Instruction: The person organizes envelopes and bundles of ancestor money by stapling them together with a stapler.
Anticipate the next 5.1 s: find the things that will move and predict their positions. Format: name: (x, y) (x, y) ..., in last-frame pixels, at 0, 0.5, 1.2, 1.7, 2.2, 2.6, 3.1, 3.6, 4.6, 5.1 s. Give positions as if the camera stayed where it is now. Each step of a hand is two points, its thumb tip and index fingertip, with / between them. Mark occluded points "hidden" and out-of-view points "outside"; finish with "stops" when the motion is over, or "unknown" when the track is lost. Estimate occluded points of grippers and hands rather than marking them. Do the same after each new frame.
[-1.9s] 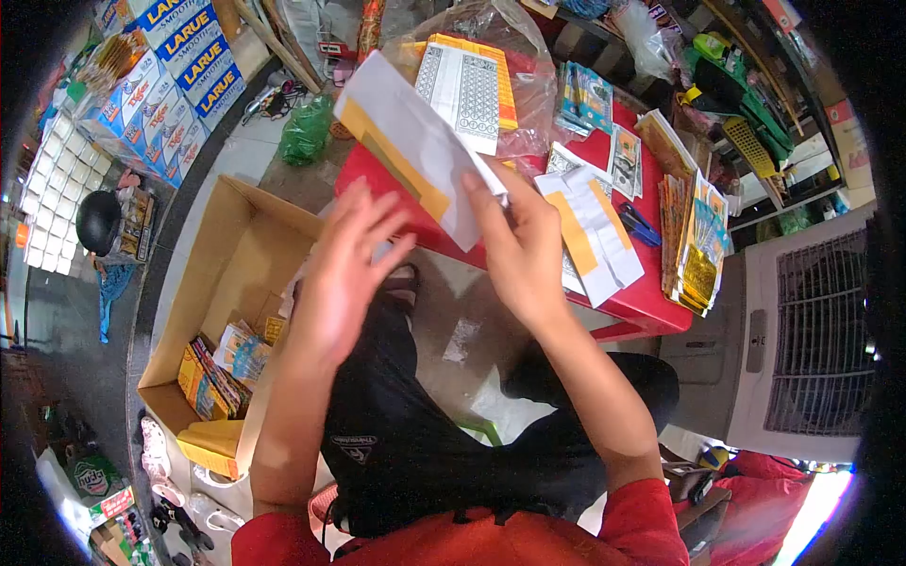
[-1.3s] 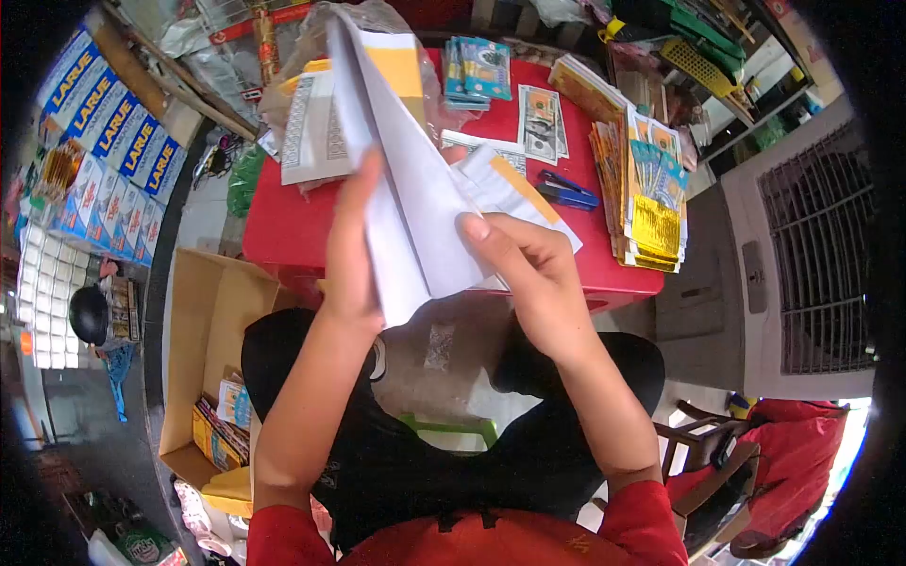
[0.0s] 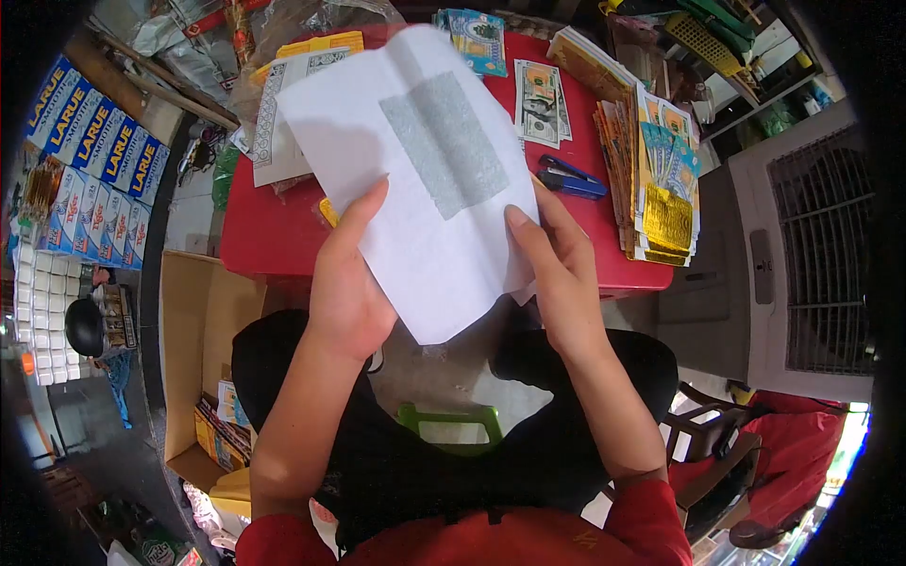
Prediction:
white joss paper with silver square: (418, 181) (408, 212) (406, 214) (405, 217) (402, 218) (406, 212) (402, 217) (400, 216) (404, 197) (404, 192)
left hand: (376, 183)/(411, 160) (365, 209)/(399, 194) (365, 216)/(401, 201) (366, 215)/(401, 200) (365, 216)/(403, 200) (368, 215)/(403, 201) (371, 213)/(405, 199) (368, 210)/(404, 195) (343, 225)/(398, 194) (337, 225)/(395, 194)
right hand: (513, 216)/(508, 183) (485, 255)/(486, 189) (499, 237)/(500, 199) (487, 241)/(502, 193) (483, 244)/(484, 201) (461, 260)/(478, 177) (466, 246)/(479, 241) (483, 237)/(494, 204) (515, 208)/(476, 210) (547, 195)/(516, 176)

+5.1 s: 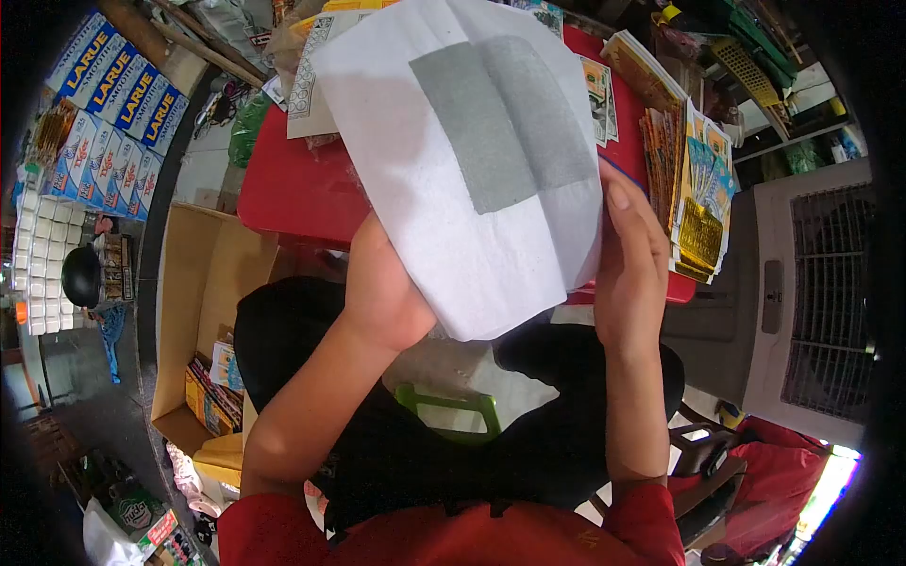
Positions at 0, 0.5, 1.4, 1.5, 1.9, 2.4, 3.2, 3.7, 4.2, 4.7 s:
white joss paper with silver square: (467, 163) (481, 166) (459, 170) (452, 170) (461, 158) (462, 164) (484, 160) (506, 159) (495, 170) (508, 174)
left hand: (386, 188)/(453, 164) (396, 188)/(464, 166) (415, 186)/(468, 168) (409, 190)/(462, 173) (369, 196)/(434, 168) unknown
right hand: (617, 192)/(582, 167) (591, 203)/(569, 169) (517, 305)/(527, 257) (551, 302)/(541, 228) (582, 204)/(535, 192) (581, 202)/(556, 176) (635, 192)/(625, 163) (646, 179)/(628, 182) (633, 188)/(644, 166) (624, 195)/(624, 188)

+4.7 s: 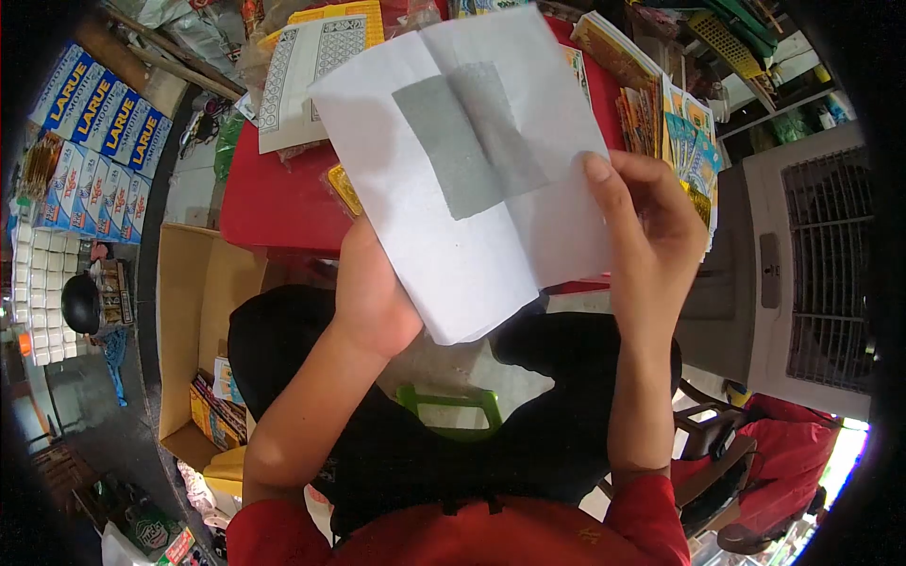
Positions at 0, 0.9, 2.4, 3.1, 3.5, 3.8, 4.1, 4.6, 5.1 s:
white joss paper with silver square: (467, 167) (483, 171) (581, 137) (498, 201) (499, 192) (498, 187) (490, 182) (515, 181) (516, 154)
white joss paper stack with orange-gold patch: hidden (368, 125) (273, 223) stops
left hand: (389, 186)/(440, 168) (361, 157)/(461, 132) (235, 226)/(233, 200) (431, 128)/(514, 123) (416, 130)/(470, 93) (387, 119)/(474, 107) (445, 122)/(466, 125) (444, 142)/(451, 137) (428, 92)/(439, 93)
right hand: (590, 176)/(592, 169) (530, 173)/(522, 163) (636, 128)/(621, 122) (498, 204)/(516, 147) (514, 178)/(477, 190) (527, 166)/(497, 168) (551, 166)/(528, 154) (610, 168)/(591, 151) (632, 128)/(606, 111)

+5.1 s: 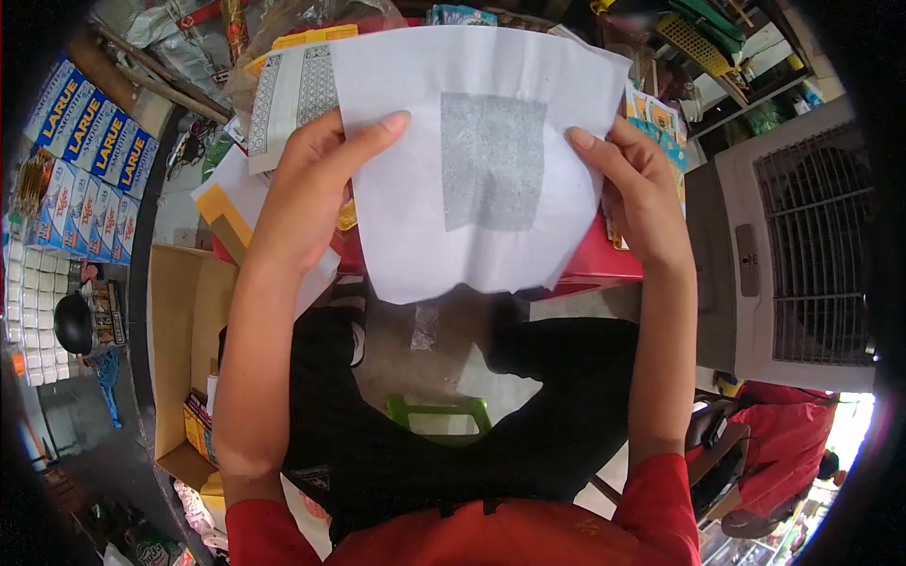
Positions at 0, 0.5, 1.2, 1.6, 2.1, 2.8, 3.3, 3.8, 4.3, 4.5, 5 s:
white joss paper with silver square: (478, 167) (492, 170) (476, 181) (483, 163) (519, 169) (587, 240) (560, 243) (522, 236) (517, 247) (497, 244) (405, 21)
left hand: (399, 118)/(410, 116) (399, 130)/(413, 119) (357, 88)/(372, 112) (438, 147)/(422, 51) (451, 189)/(462, 65) (489, 207)/(513, 179) (508, 228)/(515, 197) (447, 221)/(444, 187) (465, 245)/(465, 211) (464, 234)/(455, 202) (315, 9)/(315, 14)
right hand: (583, 135)/(561, 121) (595, 129)/(577, 117) (617, 134)/(590, 142) (593, 133)/(577, 98) (595, 192)/(596, 153) (664, 229)/(667, 215) (622, 243)/(630, 220) (637, 223)/(646, 200) (637, 227)/(641, 203) (637, 217)/(643, 194) (655, 81)/(650, 87)

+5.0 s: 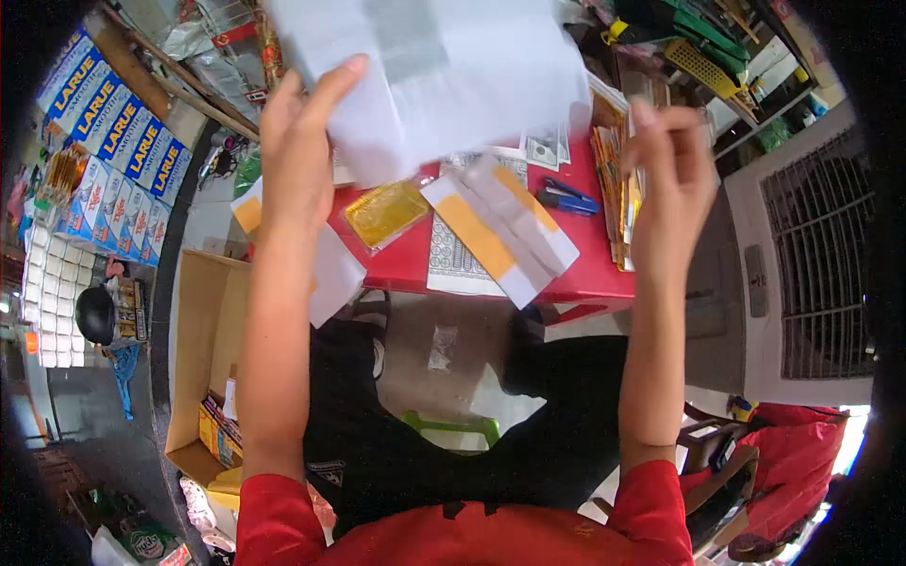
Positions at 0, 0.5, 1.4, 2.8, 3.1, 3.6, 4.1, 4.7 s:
white joss paper with silver square: (425, 71) (464, 119) (488, 202) (492, 195) (493, 197) (489, 203) (487, 211) (486, 217)
left hand: (353, 59)/(351, 60) (422, 122)/(416, 109) (435, 169)/(431, 165) (415, 149)/(419, 166) (414, 133)/(427, 154) (414, 148)/(428, 155) (432, 168)/(431, 162) (429, 181)/(430, 157)
right hand: (629, 113)/(630, 118) (541, 139)/(540, 122) (555, 176)/(559, 182) (572, 166)/(558, 170) (584, 156)/(564, 163) (589, 151)/(562, 160) (567, 177)/(558, 168) (555, 202)/(553, 177)

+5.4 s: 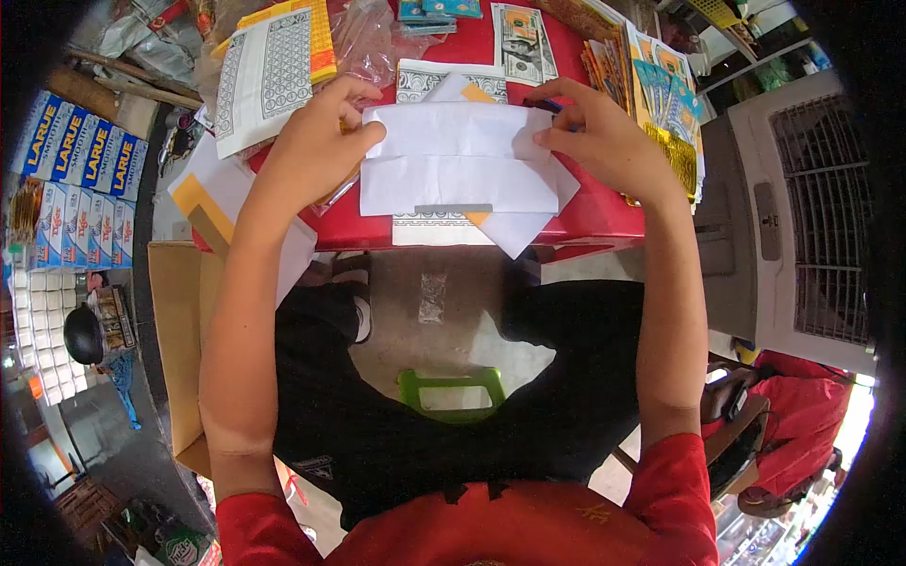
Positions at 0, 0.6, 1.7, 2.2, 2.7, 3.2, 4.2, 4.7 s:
left hand: (376, 129)/(373, 98) (369, 137)/(362, 105) (377, 144)/(426, 119) (377, 146)/(419, 118) (462, 159)/(456, 115) (449, 159)/(414, 106) (451, 163)/(416, 107) (445, 162)/(424, 105)
right hand: (546, 138)/(541, 102) (541, 137)/(537, 96) (539, 116)/(546, 61) (451, 167)/(485, 113) (457, 170)/(487, 112) (463, 176)/(501, 116) (534, 125)/(557, 78) (481, 163)/(519, 114)

